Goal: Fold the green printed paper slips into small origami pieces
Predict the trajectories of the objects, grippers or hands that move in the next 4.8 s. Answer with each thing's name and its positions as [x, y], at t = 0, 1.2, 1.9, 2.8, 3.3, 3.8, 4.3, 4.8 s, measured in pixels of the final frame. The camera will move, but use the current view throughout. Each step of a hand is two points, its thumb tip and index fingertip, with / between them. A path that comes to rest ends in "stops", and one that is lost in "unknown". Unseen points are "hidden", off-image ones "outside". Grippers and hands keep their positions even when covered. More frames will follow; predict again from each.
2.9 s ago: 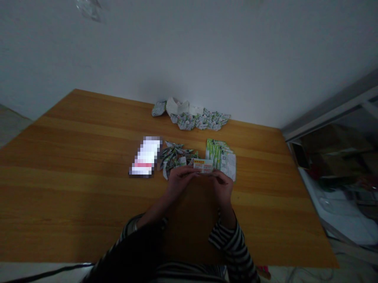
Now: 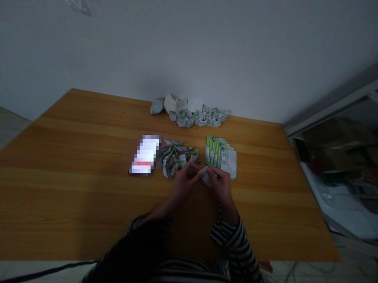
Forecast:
green and white printed paper slip: [206, 175] [207, 175] [204, 175] [194, 176] [193, 189] [195, 177] [197, 168] [194, 169]
left hand: [205, 173]/[200, 172] [202, 171]/[202, 172] [203, 169]/[200, 175] [194, 167]/[195, 172] [198, 181]/[201, 164] [195, 165]/[196, 154] [199, 168]/[199, 165] [198, 168]/[194, 164]
right hand: [207, 169]/[203, 172] [210, 168]/[204, 172] [210, 168]/[203, 169] [200, 179]/[198, 172] [199, 189]/[197, 185] [201, 177]/[201, 179] [203, 172]/[202, 177] [200, 172]/[203, 173]

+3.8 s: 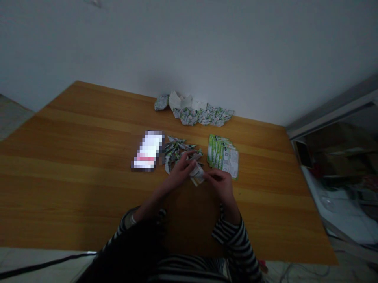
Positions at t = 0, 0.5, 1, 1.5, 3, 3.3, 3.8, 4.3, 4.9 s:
green and white printed paper slip: [197, 175] [199, 166] [196, 166] [195, 167] [199, 164] [200, 171] [204, 172] [204, 171] [208, 170]
left hand: [198, 163]/[199, 152] [202, 166]/[201, 163] [200, 165]/[197, 162] [200, 164]/[191, 157] [198, 161]/[201, 169] [200, 165]/[202, 172] [204, 168]/[208, 173] [202, 176]/[207, 174] [210, 176]/[213, 177]
right hand: [203, 175]/[203, 177] [205, 170]/[204, 175] [203, 170]/[205, 171] [201, 171]/[206, 168] [201, 179]/[203, 165] [205, 179]/[201, 167] [206, 175]/[202, 176] [202, 179]/[199, 179] [210, 167]/[207, 170]

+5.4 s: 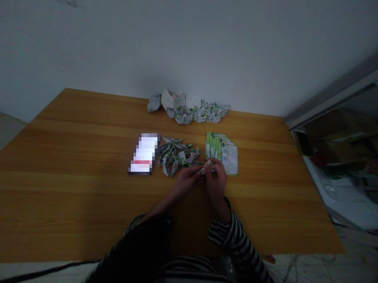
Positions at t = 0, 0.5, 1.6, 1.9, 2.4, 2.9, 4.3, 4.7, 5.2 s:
green and white printed paper slip: [207, 167] [210, 167] [209, 166] [210, 167] [207, 165] [207, 164] [202, 174] [197, 176] [204, 172]
left hand: [206, 172]/[211, 169] [206, 172]/[211, 165] [201, 169]/[204, 162] [203, 173]/[208, 164] [205, 170]/[209, 173] [198, 168]/[200, 160] [197, 173]/[198, 172] [200, 170]/[193, 166] [204, 173]/[200, 161]
right hand: [208, 165]/[207, 171] [212, 165]/[210, 172] [211, 167]/[213, 159] [208, 165]/[210, 156] [209, 166]/[210, 155] [205, 167]/[214, 154] [207, 172]/[205, 174] [200, 177]/[195, 172] [209, 163]/[205, 159]

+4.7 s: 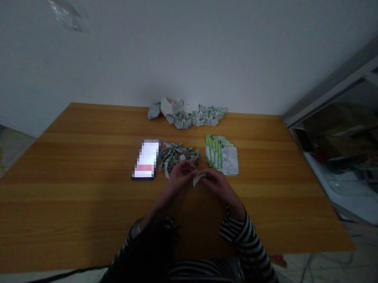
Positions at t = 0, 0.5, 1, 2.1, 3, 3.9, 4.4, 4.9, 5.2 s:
green and white printed paper slip: [198, 178] [205, 173] [207, 173] [204, 175] [202, 173] [202, 171] [203, 169] stops
left hand: [200, 172]/[194, 169] [205, 175]/[201, 164] [207, 176]/[208, 181] [203, 172]/[201, 158] [201, 181]/[204, 166] [198, 167]/[199, 167] [202, 174]/[202, 163] [194, 166]/[196, 158] [201, 172]/[203, 170]
right hand: [202, 179]/[196, 174] [209, 165]/[205, 162] [207, 169]/[206, 159] [207, 170]/[205, 160] [206, 179]/[204, 167] [206, 171]/[205, 170] [208, 169]/[207, 168] [213, 166]/[210, 161] [206, 174]/[204, 168]

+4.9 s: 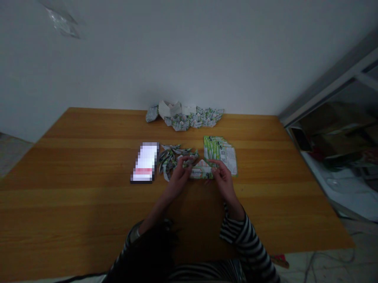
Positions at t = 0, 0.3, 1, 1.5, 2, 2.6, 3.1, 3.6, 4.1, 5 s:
green and white printed paper slip: [202, 171] [201, 169] [201, 173] [202, 168] [207, 174] [205, 175] [205, 175] [203, 178] [201, 181] [205, 178]
left hand: [193, 167]/[194, 160] [199, 173]/[202, 171] [198, 178]/[202, 169] [189, 163]/[191, 157] [198, 175]/[200, 171] [196, 177]/[201, 174] [198, 177]/[201, 176] [194, 179]/[205, 170] [201, 177]/[199, 184] unknown
right hand: [212, 167]/[208, 162] [204, 175]/[203, 170] [207, 176]/[203, 169] [207, 172]/[206, 166] [208, 174]/[205, 173] [207, 175]/[203, 174] [206, 175]/[201, 175] [209, 172]/[208, 178] [204, 173]/[208, 181] [209, 170]/[212, 176]

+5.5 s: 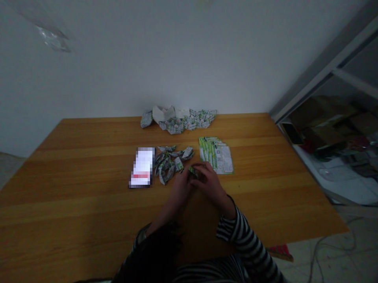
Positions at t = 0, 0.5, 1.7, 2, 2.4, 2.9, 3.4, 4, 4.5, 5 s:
green and white printed paper slip: [194, 172] [199, 172] [194, 177] [193, 175] [194, 175] [200, 173] [199, 172] [200, 171] [204, 171] [204, 172]
left hand: [194, 178]/[197, 165] [198, 177]/[200, 164] [193, 170]/[195, 172] [189, 168]/[192, 170] [192, 170]/[194, 171] [195, 169]/[198, 170] [194, 167]/[201, 171] [196, 172]/[199, 164] [198, 177]/[201, 168] [200, 176]/[203, 168]
right hand: [195, 177]/[192, 168] [206, 171]/[200, 173] [197, 173]/[198, 171] [193, 180]/[195, 167] [195, 179]/[194, 170] [197, 176]/[196, 165] [200, 174]/[197, 168] [205, 169]/[198, 166] [200, 171]/[200, 172] [203, 168]/[201, 173]

